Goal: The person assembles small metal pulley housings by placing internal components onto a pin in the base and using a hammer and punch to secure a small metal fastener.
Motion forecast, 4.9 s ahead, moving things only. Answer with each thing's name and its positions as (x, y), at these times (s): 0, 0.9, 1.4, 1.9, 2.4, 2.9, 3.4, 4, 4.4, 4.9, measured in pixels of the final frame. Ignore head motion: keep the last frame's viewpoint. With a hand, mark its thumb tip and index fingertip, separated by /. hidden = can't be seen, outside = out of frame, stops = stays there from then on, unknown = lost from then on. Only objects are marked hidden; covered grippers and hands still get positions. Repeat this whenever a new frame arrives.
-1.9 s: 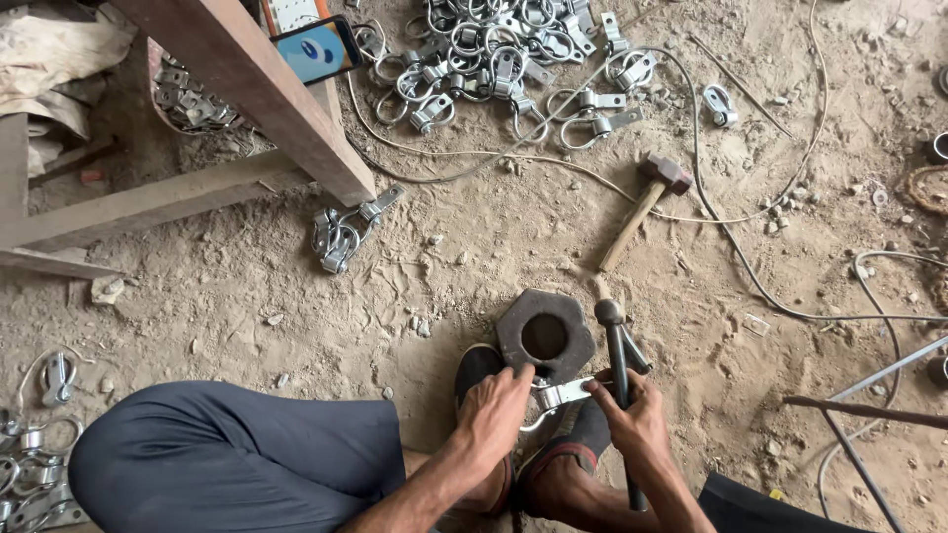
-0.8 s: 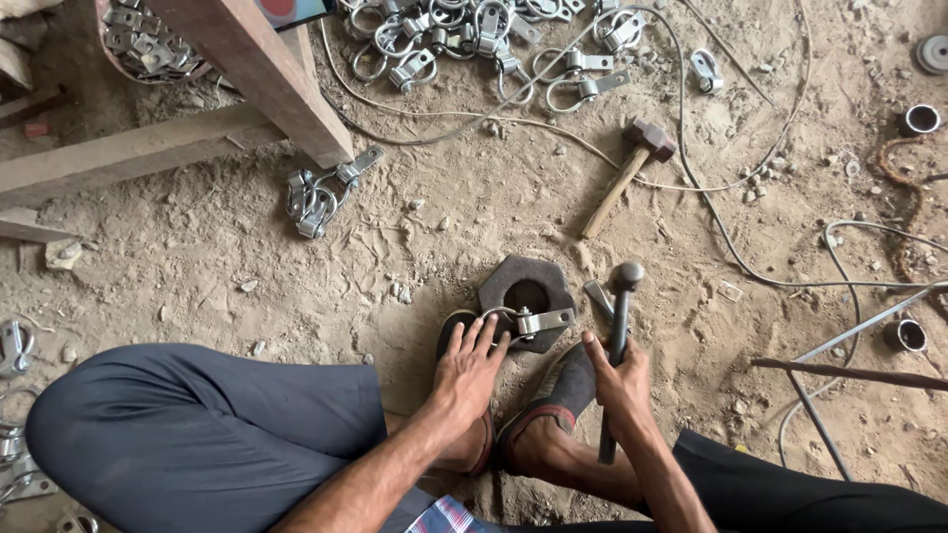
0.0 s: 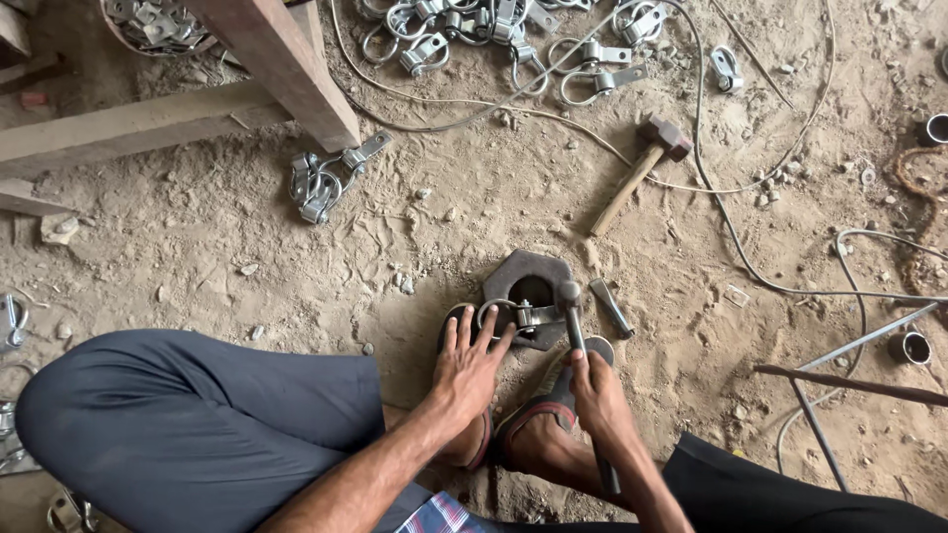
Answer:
ball-peen hammer with dark metal handle: (576, 341) (583, 332) (589, 333) (589, 328) (596, 319) (579, 312) (578, 305) (574, 298) stops
metal pulley housing with ring: (524, 317) (520, 314) (522, 319) (519, 303) (523, 303) (517, 296) (522, 294) stops
left hand: (477, 381)/(508, 323) (489, 340)/(478, 339) (477, 325)/(480, 324) (488, 319)/(484, 321) (524, 364)/(500, 296) (541, 361)/(486, 298) (541, 365)/(488, 298) (524, 354)/(495, 283) (524, 347)/(499, 269) (524, 347)/(499, 268)
right hand: (579, 351)/(567, 368) (577, 344)/(571, 367) (578, 343)/(578, 372) (579, 338)/(584, 337) (597, 330)/(587, 340) (582, 322)/(572, 333) (582, 315)/(576, 332) (576, 309)/(569, 332) stops

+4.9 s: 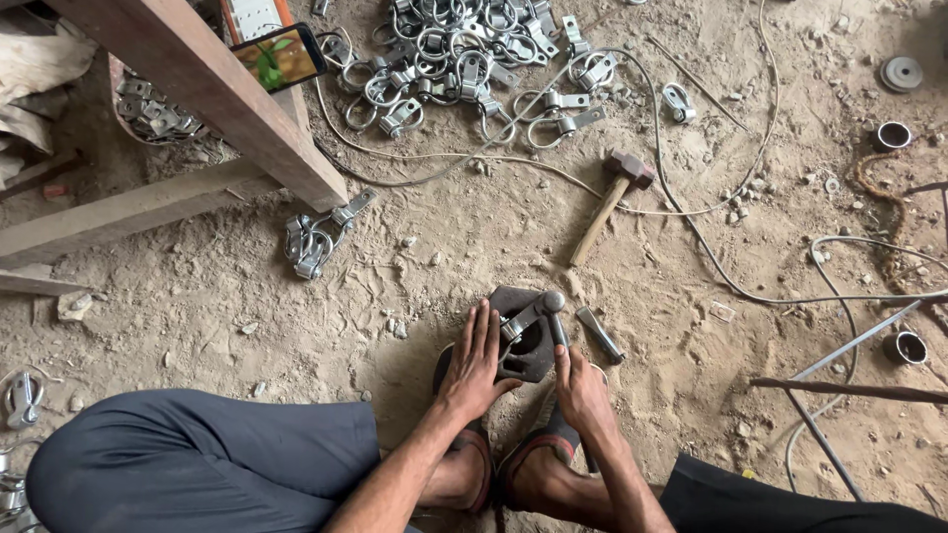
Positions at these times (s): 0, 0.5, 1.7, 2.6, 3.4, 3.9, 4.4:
ball-peen hammer with dark metal handle: (560, 339) (560, 338) (589, 328) (580, 327) (571, 335) (561, 340) (561, 340)
right hand: (563, 350)/(562, 367) (562, 351)/(559, 361) (589, 343)/(579, 361) (583, 341)/(573, 363) (576, 347)/(567, 373) (565, 348)/(559, 368) (566, 351)/(558, 372)

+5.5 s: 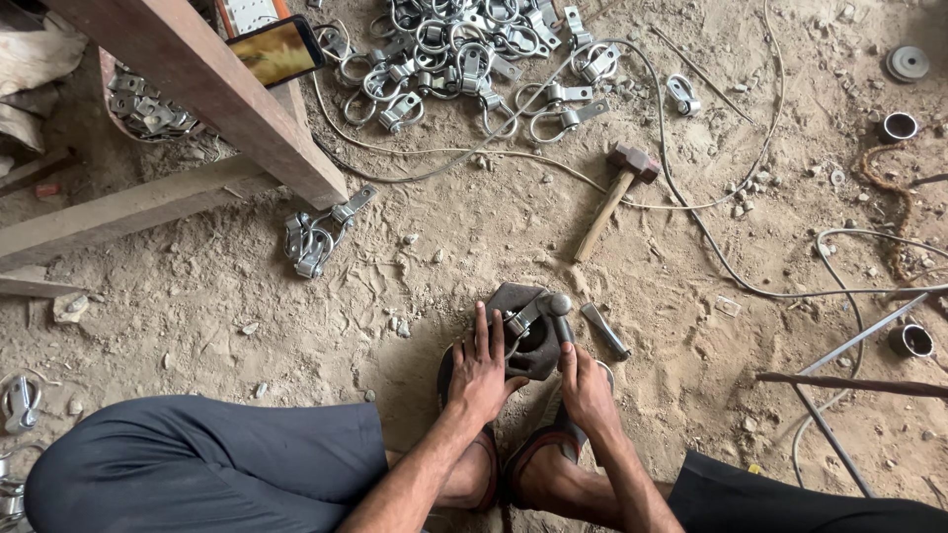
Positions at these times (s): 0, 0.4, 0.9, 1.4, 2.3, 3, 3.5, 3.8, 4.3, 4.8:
ball-peen hammer with dark metal handle: (564, 336) (563, 336) (567, 334) (580, 333) (583, 328) (571, 318) (567, 325) (571, 324) (577, 316) (567, 328)
right hand: (569, 346)/(561, 368) (568, 345)/(561, 367) (573, 344)/(567, 358) (584, 344)/(581, 355) (586, 341)/(585, 359) (582, 329)/(579, 341) (573, 333)/(573, 347) (571, 337)/(570, 350) (579, 331)/(566, 342) (570, 340)/(566, 354)

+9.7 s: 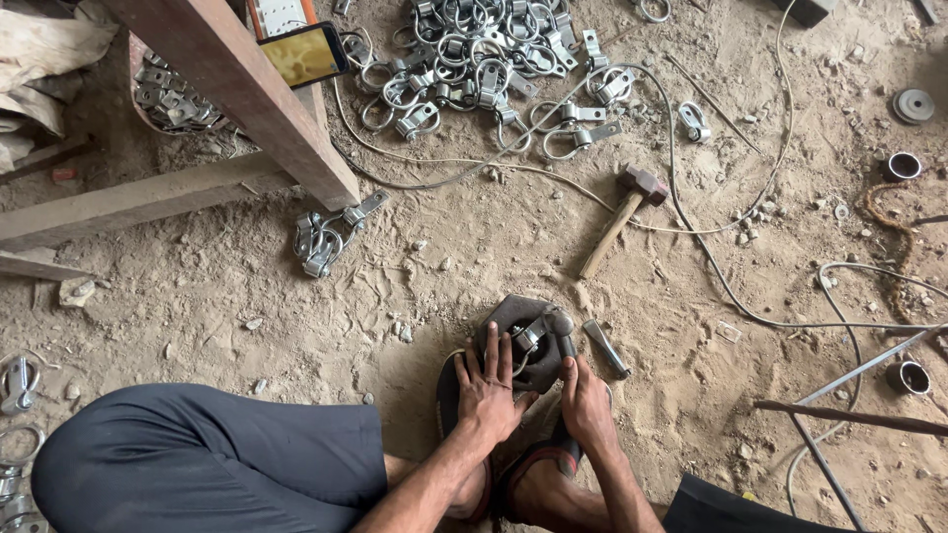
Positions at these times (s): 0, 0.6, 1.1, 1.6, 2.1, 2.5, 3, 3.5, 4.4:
ball-peen hammer with dark metal handle: (567, 349) (577, 343) (573, 346) (573, 346) (575, 346) (572, 352) (569, 354) (584, 391) (584, 391)
metal pulley housing with ring: (526, 339) (528, 340) (529, 339) (528, 339) (530, 339) (530, 337) (531, 338) (537, 347) (549, 351)
left hand: (537, 396)/(501, 333) (539, 396)/(503, 335) (539, 396)/(503, 332) (539, 395)/(504, 332) (540, 395)/(505, 332) (541, 394)/(505, 331) (542, 394)/(506, 331) (546, 400)/(512, 338) (559, 407)/(527, 344)
right hand: (569, 361)/(567, 373) (584, 355)/(570, 374) (577, 356)/(571, 372) (577, 356)/(570, 371) (576, 358)/(577, 364) (569, 360)/(582, 354) (563, 363)/(585, 348) (639, 354)/(634, 387) unknown

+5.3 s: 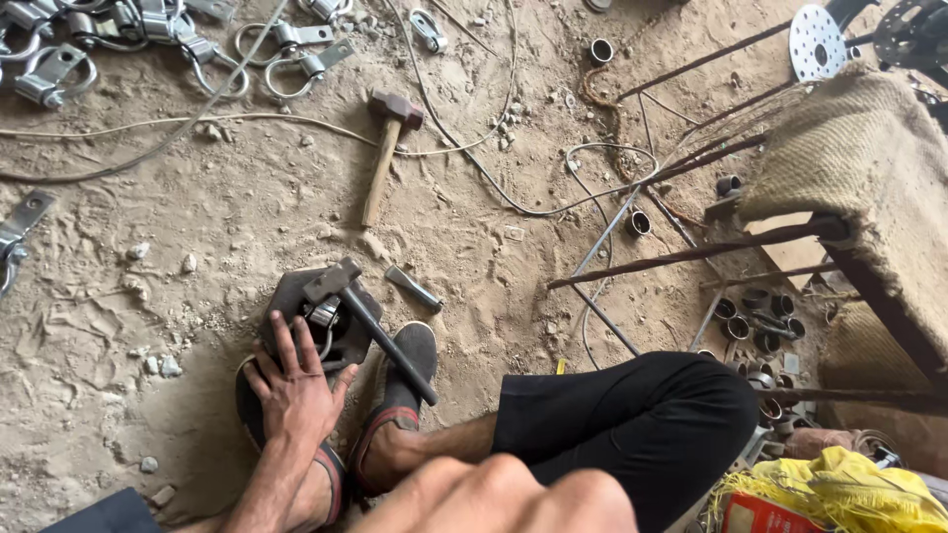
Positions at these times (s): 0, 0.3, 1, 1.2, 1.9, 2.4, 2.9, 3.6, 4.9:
ball-peen hammer with dark metal handle: (379, 335) (379, 335) (379, 335) (379, 335) (350, 308) (356, 301) (366, 294) (352, 300) (369, 282)
metal pulley housing with ring: (323, 311) (317, 316) (303, 319) (306, 320) (290, 309) (299, 313) (303, 310) (295, 313) (292, 314)
left hand: (354, 368)/(292, 318) (348, 368)/(286, 321) (338, 372)/(272, 325) (340, 372)/(275, 327) (328, 359)/(256, 313) (337, 363)/(269, 316) (340, 363)/(272, 314) (327, 377)/(259, 328) (338, 357)/(247, 316)
right hand: (380, 404)/(407, 417) (307, 434)/(340, 432) (119, 515)/(157, 488) (166, 502)/(201, 473) (329, 331)/(358, 317) (348, 322)/(362, 322) (369, 305)/(373, 341) (357, 312)/(360, 354) (377, 291)/(381, 334)

